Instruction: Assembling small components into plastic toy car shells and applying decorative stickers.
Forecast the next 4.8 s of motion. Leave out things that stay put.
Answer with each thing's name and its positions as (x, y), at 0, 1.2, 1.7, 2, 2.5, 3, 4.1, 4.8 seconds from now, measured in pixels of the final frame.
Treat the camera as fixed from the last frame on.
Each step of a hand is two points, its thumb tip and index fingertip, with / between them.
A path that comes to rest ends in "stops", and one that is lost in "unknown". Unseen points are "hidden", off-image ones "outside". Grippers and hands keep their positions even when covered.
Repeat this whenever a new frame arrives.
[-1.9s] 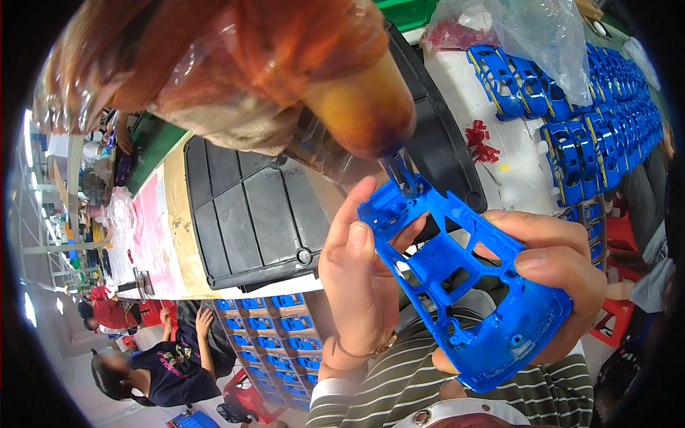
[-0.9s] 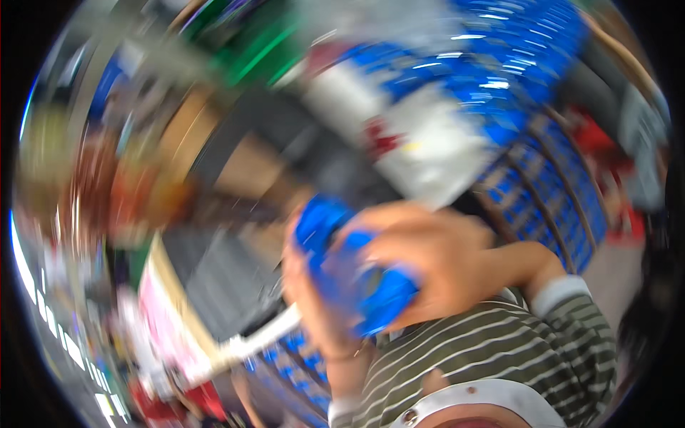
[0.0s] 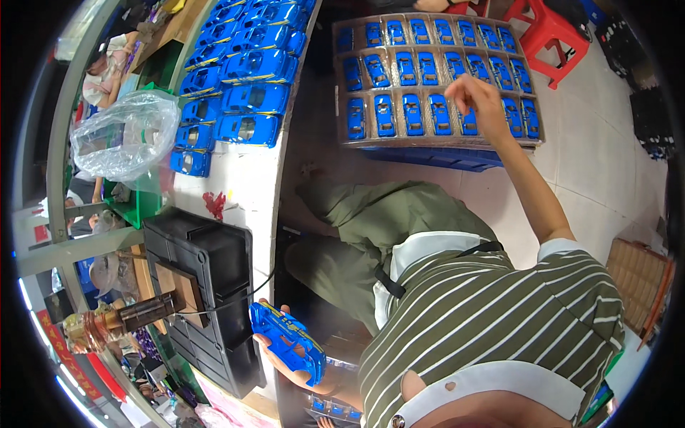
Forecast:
blue toy car shell: (288, 341) (318, 392) (241, 420) (233, 393) (206, 408) (206, 408) hidden hidden
blue toy car shell: (248, 129) (248, 129) (248, 129) (248, 129) (248, 129) (245, 129) (255, 307) (252, 308)
left hand: (249, 340)/(252, 306) (302, 420)/(291, 402) (239, 411)/(236, 421) (235, 386)/(233, 397) outside outside (264, 313)/(242, 289) (267, 314)/(238, 287)

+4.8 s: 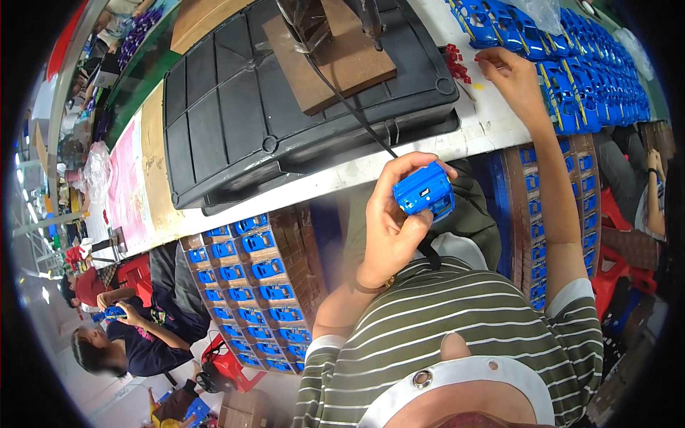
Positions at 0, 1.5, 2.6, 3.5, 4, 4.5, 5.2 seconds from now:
blue toy car shell: (425, 193) (457, 238) (455, 226) (418, 240) (410, 243) (419, 235) (430, 228)
small red plastic piece: hidden (487, 142) hidden hidden (422, 218) (422, 215) hidden
left hand: (432, 218)/(429, 154) (468, 231)/(449, 176) (474, 229)/(443, 218) (443, 227)/(425, 203) (428, 218)/(422, 207) (422, 214)/(421, 203) (424, 212)/(425, 201)
right hand: (486, 64)/(480, 55) (496, 142)/(489, 139) (478, 217)/(475, 213) (441, 238)/(438, 180) (437, 217)/(425, 215) stops

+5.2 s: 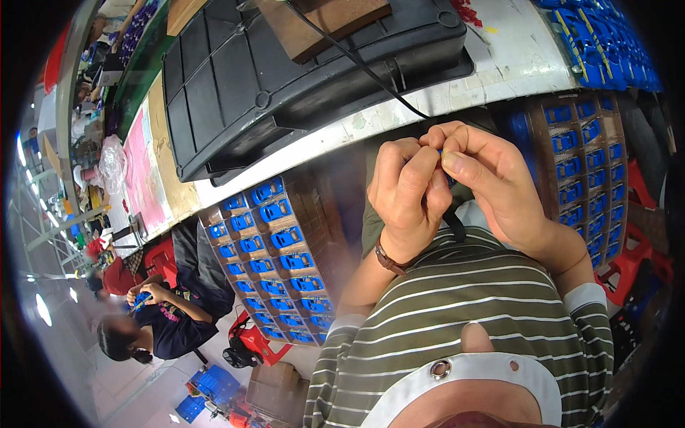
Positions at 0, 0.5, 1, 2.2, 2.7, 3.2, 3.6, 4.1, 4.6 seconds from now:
blue toy car shell: (444, 177) (444, 177) (440, 176) (436, 181) (429, 184) (430, 182) (436, 178) (484, 66) (444, 24)
left hand: (440, 163)/(438, 148) (436, 160)/(432, 147) (435, 158)/(429, 149) (455, 195)/(413, 171) (460, 213)/(446, 171) (408, 189)/(414, 158) (401, 133)/(388, 104) (384, 33)/(414, 30) (337, 20)/(406, 11)
right hand: (449, 161)/(436, 165) (442, 153)/(430, 164) (438, 151)/(430, 170) (449, 164)/(449, 162) (446, 162)/(440, 158) (433, 206)/(429, 150) (474, 239)/(462, 118) (494, 125)/(545, 26) (444, 75)/outside

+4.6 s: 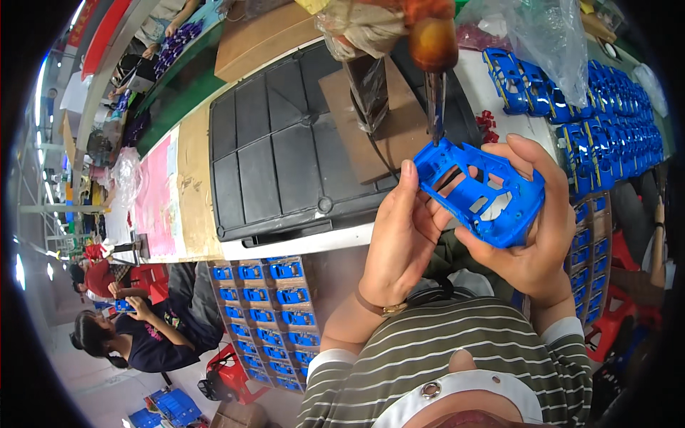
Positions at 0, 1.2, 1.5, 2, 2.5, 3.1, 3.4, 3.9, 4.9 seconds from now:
blue toy car shell: (478, 194) (485, 200) (485, 203) (482, 206) (484, 205) (485, 206) (486, 205) (487, 204) (481, 193)
left hand: (402, 163)/(450, 159) (392, 163)/(436, 156) (392, 161)/(437, 155) (394, 164)/(435, 156) (382, 161)/(435, 153) (389, 160)/(434, 153) (396, 161)/(435, 156) (395, 160)/(434, 154) (410, 153)/(450, 151)
right hand: (468, 232)/(515, 140) (451, 273)/(531, 157) (452, 273)/(535, 174) (453, 278)/(536, 184) (454, 271)/(535, 188) (457, 285)/(539, 187) (457, 274)/(538, 190) (457, 283)/(540, 190) (462, 252)/(525, 167)

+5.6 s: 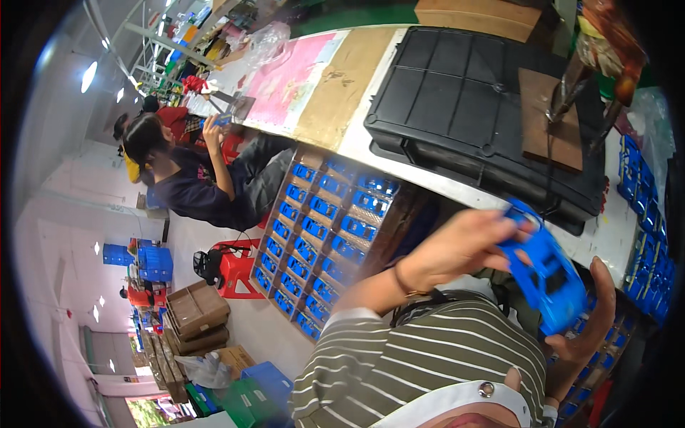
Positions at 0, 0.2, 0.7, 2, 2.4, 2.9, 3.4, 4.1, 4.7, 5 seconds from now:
blue toy car shell: (541, 267) (334, 144) (329, 75) (358, 86) stops
blue toy car shell: (646, 260) (646, 260) (646, 260) (642, 269) (642, 268) (600, 315) (554, 280) (557, 288) (562, 292) (573, 289)
small red plastic piece: hidden hidden hidden hidden hidden hidden hidden (613, 211) (625, 234) (626, 270)
left hand: (504, 216)/(520, 222) (307, 152)/(312, 145) (325, 83)/(320, 71) (471, 235)/(481, 230) (557, 313)/(565, 308) (557, 332)/(602, 287) (546, 257)/(553, 267) (549, 281)/(565, 284) (561, 274)/(567, 281) (572, 265)/(580, 280)
right hand: (547, 338)/(610, 279) (530, 335)/(578, 275) (544, 312)/(580, 280) (625, 285)/(638, 296) (621, 282)/(631, 295) (580, 342)/(602, 341) (604, 218)/(611, 215) (616, 216)/(614, 210) (633, 237)/(629, 226) (632, 273)/(630, 261)

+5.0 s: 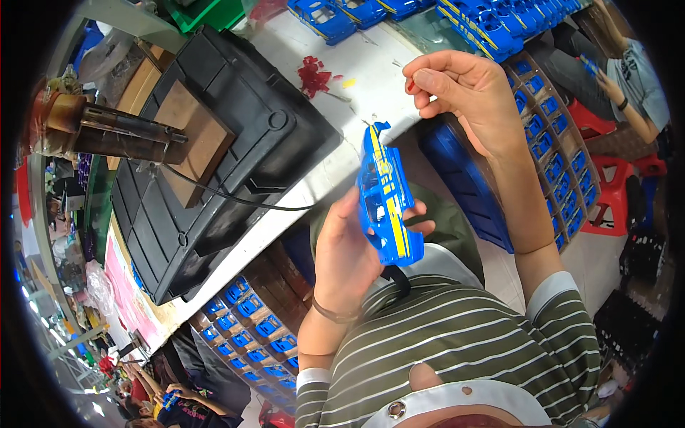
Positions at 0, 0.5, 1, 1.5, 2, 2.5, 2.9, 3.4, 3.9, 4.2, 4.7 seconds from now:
blue toy car shell: (386, 195) (412, 170) (427, 175) (417, 178) (434, 191) (423, 217) (371, 210) (317, 211) (234, 143) (229, 137) (226, 141)
small red plastic piece: (411, 86) (452, 109) (468, 201) (460, 194) (452, 192) (421, 221) hidden hidden hidden hidden hidden
left hand: (347, 189)/(390, 168) (365, 153)/(394, 142) (394, 145)/(415, 142) (386, 146)/(405, 149) (385, 150)/(422, 156) (380, 181)/(449, 222) (363, 272)/(297, 196) (248, 219)/(269, 171) (190, 183)/(236, 164) (186, 179)/(232, 164) (182, 179)/(226, 154)
right hand: (421, 74)/(404, 71) (464, 103)/(449, 106) (476, 192)/(476, 192) (463, 189)/(468, 180) (465, 203)/(478, 178) (421, 206)/(424, 141) (413, 207)/(396, 153) (345, 270)/(345, 155) (250, 195)/(204, 76) (236, 209)/(223, 73) (225, 216)/(248, 64)

